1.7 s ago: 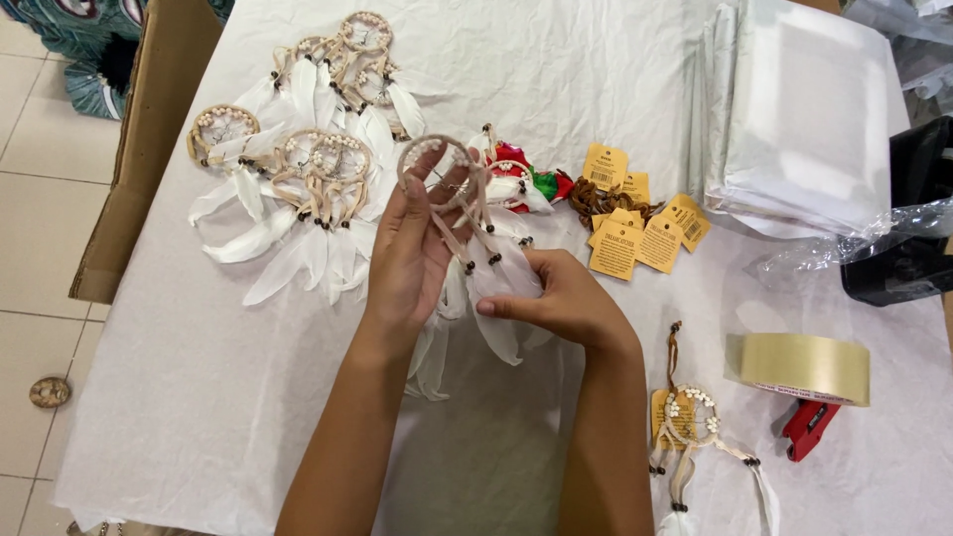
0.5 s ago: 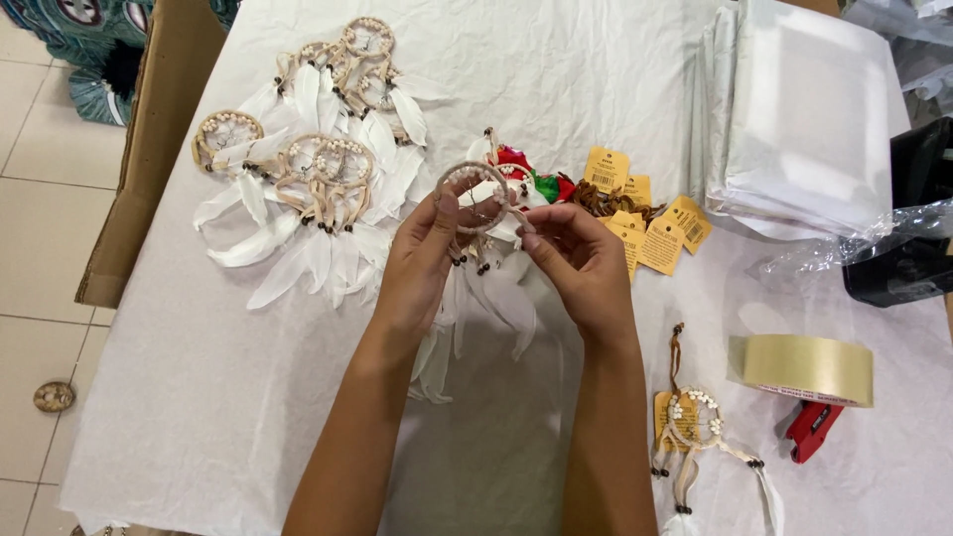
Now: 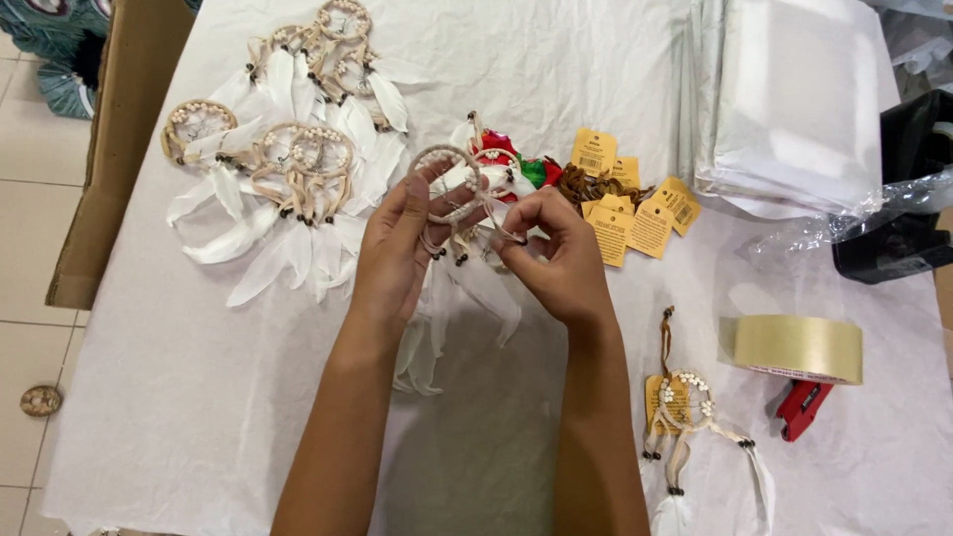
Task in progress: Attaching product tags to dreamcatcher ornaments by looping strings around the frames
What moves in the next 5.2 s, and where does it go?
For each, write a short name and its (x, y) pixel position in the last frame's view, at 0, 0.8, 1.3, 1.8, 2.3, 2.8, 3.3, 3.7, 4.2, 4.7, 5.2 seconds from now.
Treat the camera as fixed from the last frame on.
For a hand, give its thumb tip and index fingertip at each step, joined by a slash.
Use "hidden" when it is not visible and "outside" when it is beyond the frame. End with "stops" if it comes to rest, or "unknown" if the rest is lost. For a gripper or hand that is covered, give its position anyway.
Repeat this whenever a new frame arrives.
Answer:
beige hoop dreamcatcher with white feathers: (451, 213) (464, 232) (481, 248) (483, 251) (491, 264) (486, 281) (489, 287) (490, 289) (486, 289) (494, 290) (502, 294)
brown cord loop with bead: hidden hidden hidden (604, 176) (538, 211) (526, 223) (535, 230) (541, 231) (548, 222) (554, 210) (544, 237)
left hand: (415, 177)/(447, 154) (444, 205)/(457, 187) (477, 216)/(493, 194) (478, 218)/(495, 194) (485, 233)/(516, 205) (519, 256)/(516, 250) (524, 272)/(524, 264) (524, 281)/(522, 269) (521, 276)/(520, 261) (523, 269)/(529, 257) (533, 280)/(543, 259)
right hand: (494, 240)/(507, 230) (603, 211)/(630, 200) (630, 205)/(613, 166) (614, 179)/(626, 167) (559, 195)/(576, 189) (540, 197)/(563, 194) (558, 194)/(580, 189) (570, 190)/(590, 190) (583, 183)/(601, 189) (597, 179)/(611, 186) (556, 193)/(572, 195)

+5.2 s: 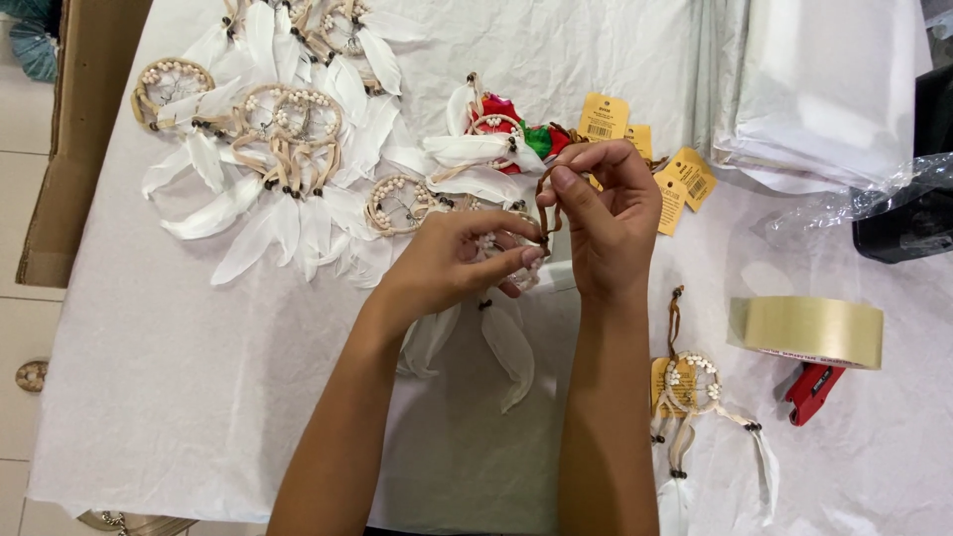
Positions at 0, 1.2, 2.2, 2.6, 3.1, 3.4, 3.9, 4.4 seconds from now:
beige hoop dreamcatcher with white feathers: (500, 274) (496, 273) (491, 264) (498, 248) (493, 239) (486, 241) (478, 245) (483, 251)
brown cord loop with bead: (546, 213) (555, 200) hidden hidden hidden (581, 215) (574, 213) (579, 238)
yellow paper product tag: (607, 210) (607, 210) (607, 210) (619, 204) (541, 223) (524, 221) (512, 211) (493, 206)
left hand: (534, 260)/(545, 237) (533, 254)/(537, 253) (519, 243)/(531, 205) (498, 212)/(513, 193) (491, 194)/(507, 179) (486, 191)/(499, 159) (486, 195)/(494, 168) (487, 186)/(492, 172)
right hand: (560, 164)/(577, 166) (591, 154)/(611, 156) (670, 179)/(680, 177) (606, 224)/(646, 227) (555, 217)/(573, 192) (533, 210)/(544, 198) (524, 200)/(542, 188) (601, 174)/(580, 149)

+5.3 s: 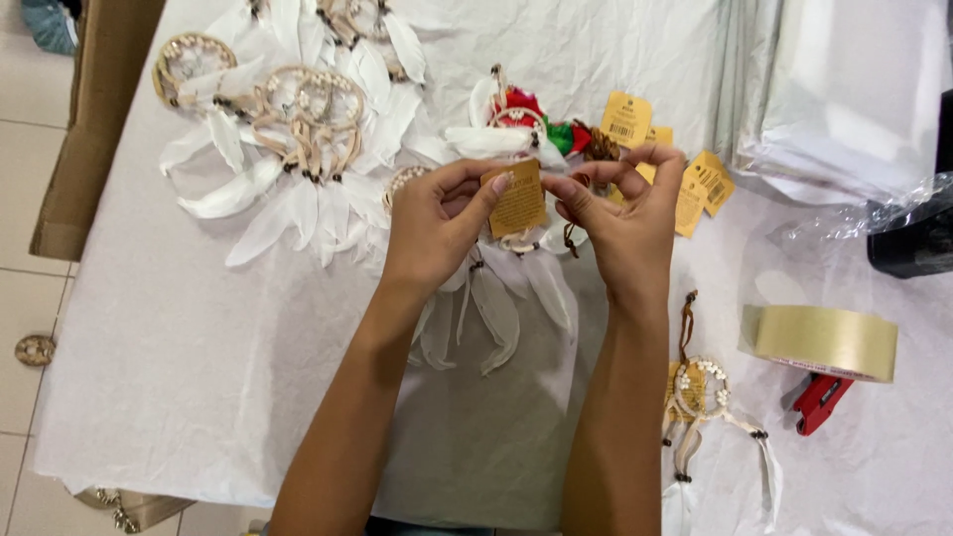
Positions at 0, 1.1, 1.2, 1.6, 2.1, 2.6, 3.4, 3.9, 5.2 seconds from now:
beige hoop dreamcatcher with white feathers: (503, 246) (507, 239) (507, 243) (503, 239) (504, 240) (511, 227) (511, 226) (501, 232) (499, 234)
brown cord loop with bead: (570, 232) (572, 207) (571, 208) hidden hidden hidden hidden (553, 209) hidden
left hand: (507, 175)/(511, 161) (519, 177)/(515, 155) (523, 175)/(517, 154) (509, 170)/(509, 150) (514, 174)/(515, 151) (507, 168)/(520, 157) (514, 181)/(516, 167) (506, 176)/(499, 161) (504, 206)/(500, 186)
right hand: (560, 178)/(627, 148) (529, 167)/(536, 163) (529, 167)/(538, 165) (518, 168)/(522, 165) (526, 169)/(530, 168) (533, 174)/(540, 170) (522, 183)/(532, 173) (519, 179)/(516, 173) (510, 209)/(514, 193)

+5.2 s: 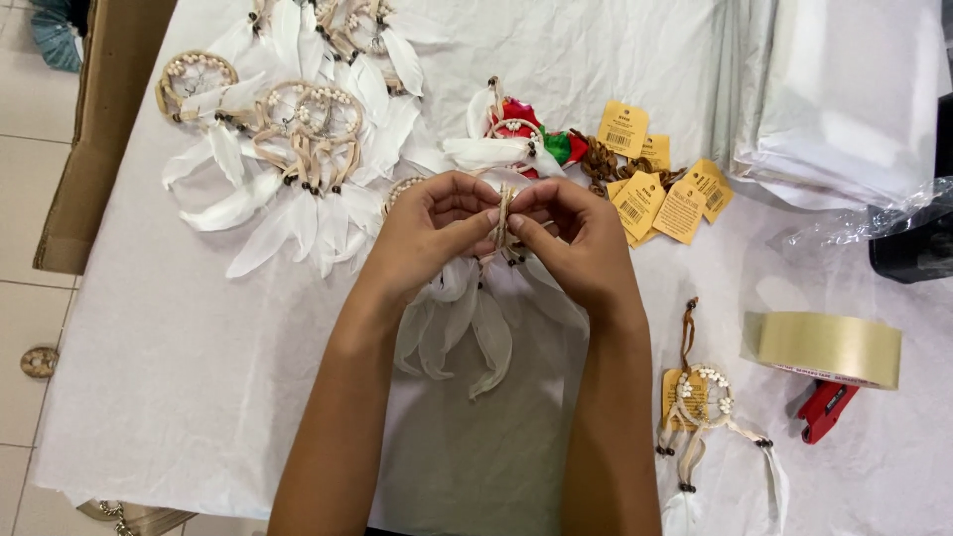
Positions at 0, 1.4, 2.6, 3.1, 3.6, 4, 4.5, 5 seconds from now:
brown cord loop with bead: hidden (494, 205) (492, 201) (482, 193) (481, 188) (491, 189) (501, 191) (506, 203)
left hand: (502, 218)/(498, 198) (484, 204)/(479, 187) (479, 191)/(464, 181) (465, 183)/(456, 174) (463, 178)/(457, 170) (477, 181)/(468, 173) (491, 190)/(477, 174) (512, 209)/(496, 183)
right hand: (508, 221)/(512, 205) (507, 211)/(509, 176) (512, 212)/(506, 204) (523, 220)/(511, 177) (504, 207)/(517, 199) (499, 207)/(512, 192) (505, 193)/(508, 175) (517, 200)/(517, 193)

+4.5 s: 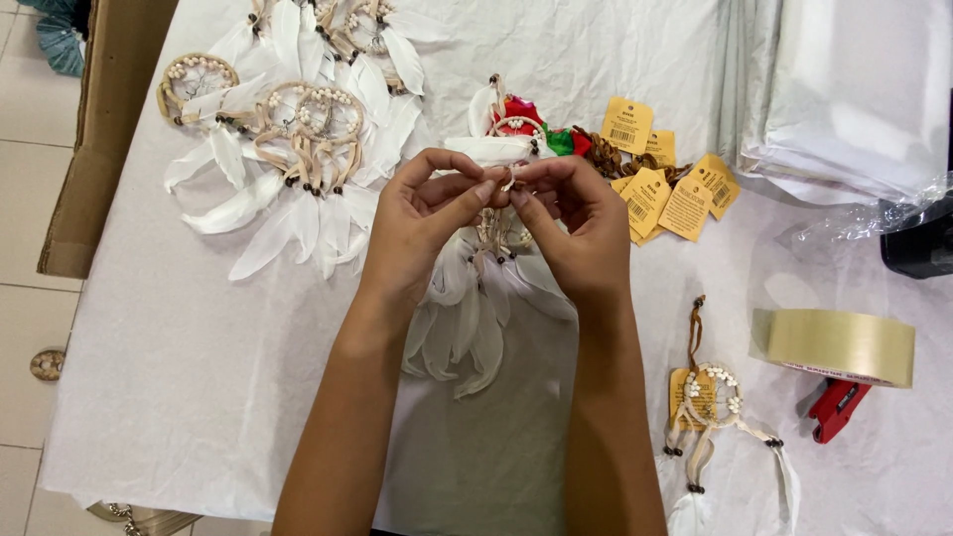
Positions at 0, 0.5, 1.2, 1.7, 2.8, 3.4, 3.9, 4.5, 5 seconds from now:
beige hoop dreamcatcher with white feathers: (496, 241) (496, 245) (491, 242) (476, 255) (467, 267) (467, 242) (453, 240) (468, 250) (449, 257)
brown cord loop with bead: (503, 186) (508, 199) (503, 183) (491, 196) (473, 190) (471, 176) (462, 182) (465, 186) (468, 190)
yellow paper product tag: hidden hidden (521, 221) (510, 233) (498, 236) (508, 207) (499, 232) (490, 238) (477, 248)
left hand: (493, 185)/(478, 170) (514, 205)/(498, 179) (507, 192)/(493, 166) (488, 177)/(467, 160) (457, 165)/(433, 156) (452, 157)/(426, 156) (433, 148)/(408, 151) (497, 184)/(469, 179) (462, 153)/(435, 155)
right hand: (507, 189)/(509, 170) (519, 196)/(519, 188) (520, 201)/(518, 162) (496, 215)/(497, 184) (493, 238)/(496, 176) (516, 193)/(524, 197) (503, 231)/(521, 221) (490, 201)/(472, 201) (465, 216)/(442, 211)

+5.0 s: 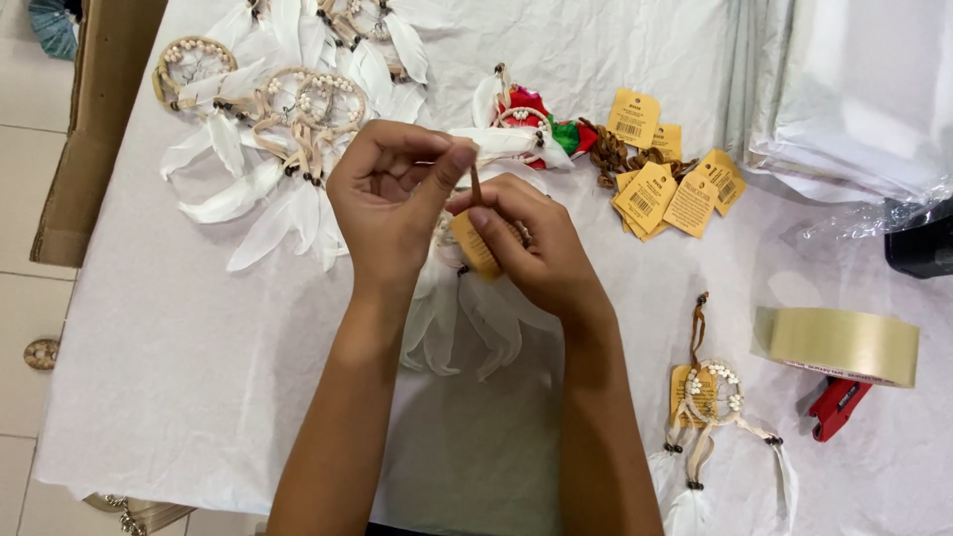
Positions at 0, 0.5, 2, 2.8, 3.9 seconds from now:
beige hoop dreamcatcher with white feathers: (454, 250) (482, 254) (460, 229) (486, 216) (497, 216)
brown cord loop with bead: (475, 182) (454, 165) (445, 156) (479, 145) (473, 146)
yellow paper product tag: (482, 241) (492, 220) hidden (493, 196) (534, 148)
left hand: (470, 144)/(442, 145) (421, 121)/(398, 125) (428, 117)/(402, 130) (492, 180)/(467, 137) (498, 173)/(499, 168)
right hand: (471, 208)/(448, 203) (486, 216)/(497, 187) (471, 208)/(459, 182) (531, 171)/(521, 164) (527, 173)/(565, 123)

